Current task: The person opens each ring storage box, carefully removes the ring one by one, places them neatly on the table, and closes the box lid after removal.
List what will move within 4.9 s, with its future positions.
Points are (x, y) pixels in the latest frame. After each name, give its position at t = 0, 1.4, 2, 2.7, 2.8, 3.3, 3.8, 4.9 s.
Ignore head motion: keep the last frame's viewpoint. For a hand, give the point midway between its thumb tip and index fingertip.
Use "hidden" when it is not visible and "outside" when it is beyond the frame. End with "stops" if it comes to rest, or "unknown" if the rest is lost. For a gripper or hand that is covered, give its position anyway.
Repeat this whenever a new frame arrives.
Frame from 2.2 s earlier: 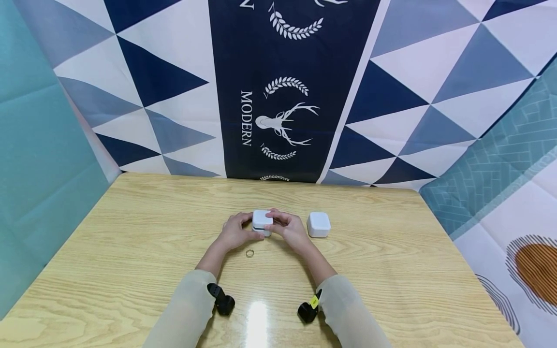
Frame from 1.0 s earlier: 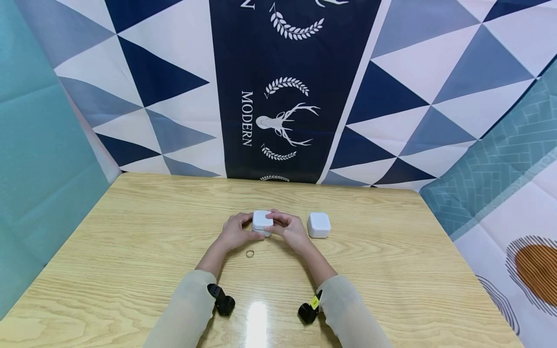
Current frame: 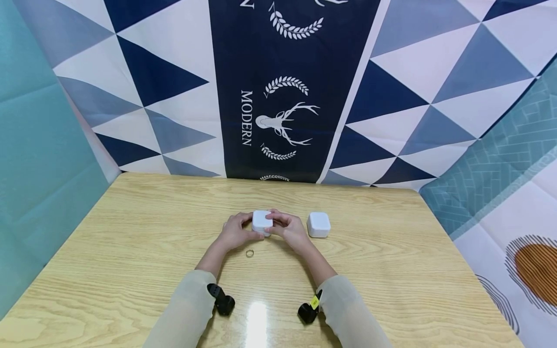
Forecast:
left hand: (269, 223) (269, 223) (270, 223) (263, 216) (263, 215) (271, 212) (289, 214) (321, 226)
right hand: (275, 223) (276, 219) (278, 219) (285, 217) (287, 216) (297, 212) (312, 206) (338, 211)

